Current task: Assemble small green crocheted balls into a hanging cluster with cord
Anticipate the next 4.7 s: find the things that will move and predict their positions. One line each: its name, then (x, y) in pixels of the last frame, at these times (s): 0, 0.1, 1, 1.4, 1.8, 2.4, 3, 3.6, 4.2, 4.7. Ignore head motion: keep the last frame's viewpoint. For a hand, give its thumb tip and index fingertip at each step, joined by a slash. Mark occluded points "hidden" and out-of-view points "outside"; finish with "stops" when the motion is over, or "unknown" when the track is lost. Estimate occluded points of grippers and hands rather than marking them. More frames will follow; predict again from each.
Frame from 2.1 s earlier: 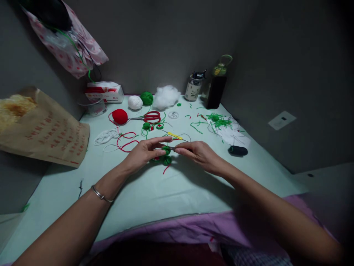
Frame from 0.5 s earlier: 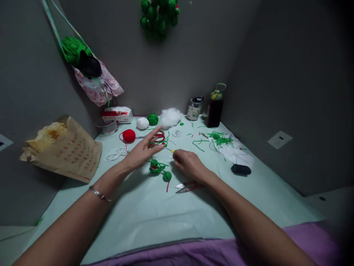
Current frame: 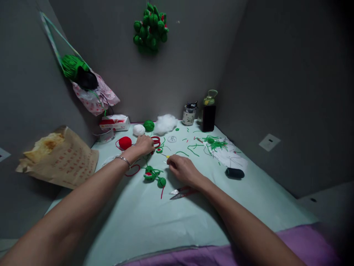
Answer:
small red-green crocheted piece with yarn tail: (152, 150) (152, 150) (153, 169) (156, 177) (159, 179) (157, 173) hidden hidden hidden hidden
metal yarn needle: hidden hidden (167, 164) (164, 170) hidden hidden hidden hidden hidden hidden
left hand: (157, 149)/(153, 148) (158, 146)/(153, 147) (158, 162)/(152, 164) (160, 169)/(156, 169) (163, 170)/(160, 170) (160, 163)/(163, 167) (159, 166)/(164, 163) (165, 170)/(171, 171) (160, 172)/(168, 175) (161, 170)/(169, 170)
right hand: (172, 165)/(167, 166) (173, 163)/(170, 163) (168, 157)/(171, 158) (163, 163)/(165, 166) (165, 162)/(164, 165) (160, 167)/(159, 170) (163, 160)/(165, 160) (165, 164)/(164, 165) (165, 159)/(164, 160) (165, 161)/(164, 164)

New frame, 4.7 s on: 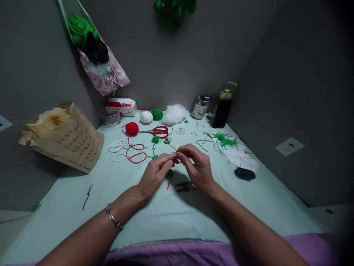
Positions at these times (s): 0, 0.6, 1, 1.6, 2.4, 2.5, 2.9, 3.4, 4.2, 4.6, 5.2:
left hand: (174, 161)/(181, 163) (174, 164)/(181, 168) (175, 164)/(181, 169) (175, 163)/(182, 167) (173, 158)/(176, 160) (172, 158)/(176, 158) (170, 159)/(178, 149) (170, 159)/(177, 148) (171, 160)/(179, 149) (170, 159)/(178, 149) (169, 159)/(178, 151)
right hand: (179, 153)/(178, 155) (179, 152)/(178, 155) (179, 152)/(179, 155) (180, 155)/(176, 158) (178, 155)/(176, 159) (178, 155)/(177, 158) (175, 158)/(171, 159) (175, 157)/(174, 163) (173, 157)/(171, 163) (174, 157)/(171, 162) (173, 156)/(174, 162)

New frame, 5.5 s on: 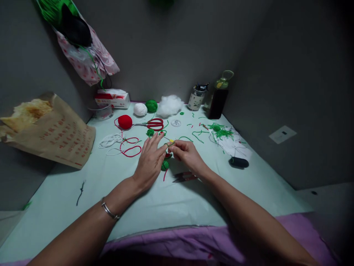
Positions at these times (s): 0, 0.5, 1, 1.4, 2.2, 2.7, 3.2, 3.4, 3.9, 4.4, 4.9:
green crocheted ball cluster: (165, 166) (165, 166) (165, 166) (165, 166) (165, 166) (165, 166) (165, 166) (165, 166) (165, 166) (160, 158) (160, 159)
small red-green crocheted piece with yarn tail: (168, 155) (167, 151) (162, 154) (164, 153) (165, 149) (167, 147) (166, 155) (167, 157) (175, 152) (183, 151) (178, 156)
metal yarn needle: hidden hidden hidden hidden (168, 145) hidden hidden hidden (182, 135) (181, 129) hidden
left hand: (163, 152)/(172, 146) (163, 151)/(171, 148) (163, 146)/(163, 146) (164, 147)/(163, 149) (158, 146)/(154, 145) (158, 146)/(156, 145) (169, 153)/(166, 140) (170, 155)/(167, 143) (158, 143)/(158, 137) (162, 158)/(165, 157) (164, 145)/(164, 150)
right hand: (168, 148)/(170, 155) (169, 147)/(171, 154) (168, 149)/(168, 154) (167, 150)/(168, 156) (169, 147)/(168, 150) (170, 145)/(170, 148) (171, 144)/(173, 146) (175, 141)/(176, 143) (180, 135)/(181, 138) (180, 134)/(182, 136) (169, 148)/(166, 142)

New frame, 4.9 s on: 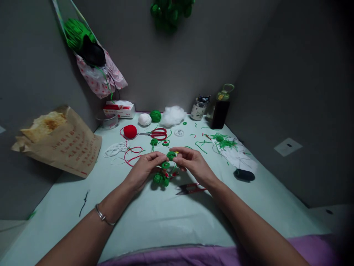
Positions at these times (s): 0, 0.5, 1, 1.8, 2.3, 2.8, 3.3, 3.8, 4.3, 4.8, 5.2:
green crocheted ball cluster: (164, 171) (166, 168) (168, 168) (169, 165) (169, 166) stops
small red-green crocheted piece with yarn tail: (181, 168) (182, 163) (182, 167) (175, 164) (176, 166) (175, 167) (176, 167) (176, 167) (176, 167) (174, 166) (174, 165)
left hand: (168, 156)/(167, 161) (170, 161)/(174, 161) (169, 159)/(172, 157) (171, 160)/(174, 153) (171, 161)/(175, 155) (172, 162)/(175, 156) (172, 162)/(175, 155) (172, 162)/(176, 155) (172, 162)/(176, 155) (173, 163)/(174, 157) (172, 164)/(172, 157)
right hand: (173, 159)/(170, 153) (180, 150)/(180, 145) (179, 151)/(181, 149) (179, 153)/(181, 154) (177, 156)/(177, 156) (175, 158)/(175, 157) stops

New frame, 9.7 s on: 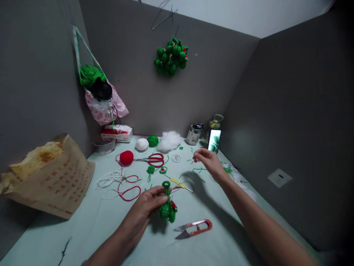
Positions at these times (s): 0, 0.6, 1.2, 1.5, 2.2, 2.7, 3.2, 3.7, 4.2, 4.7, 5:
green crocheted ball cluster: (167, 206) (169, 209) (171, 208) (167, 211) (171, 228) (171, 236) (177, 229) (169, 219) (168, 212) stops
small red-green crocheted piece with yarn tail: (174, 206) (176, 209) (176, 208) (171, 215) (171, 231) (176, 225) (181, 218) (171, 200) stops
metal yarn needle: (175, 191) (174, 195) (173, 196) hidden hidden hidden hidden (178, 198) (174, 198) (176, 195) (177, 194)
left hand: (171, 196)/(170, 191) (175, 202)/(172, 195) (174, 199)/(172, 192) (175, 201)/(166, 197) (178, 219)/(172, 209) (181, 220)/(178, 225) (180, 232)/(182, 216) (175, 203)/(174, 201) (175, 201)/(169, 198) (172, 195)/(167, 201) (171, 193)/(169, 199)
right hand: (192, 152)/(195, 155) (175, 196)/(177, 198) (175, 198)/(177, 201) (183, 191)/(180, 192) (174, 209)/(176, 211) (178, 198)/(179, 202) (187, 191)/(187, 194) (184, 193)/(185, 194) (179, 197)/(179, 196) (175, 204)/(175, 205) (182, 194)/(182, 195)

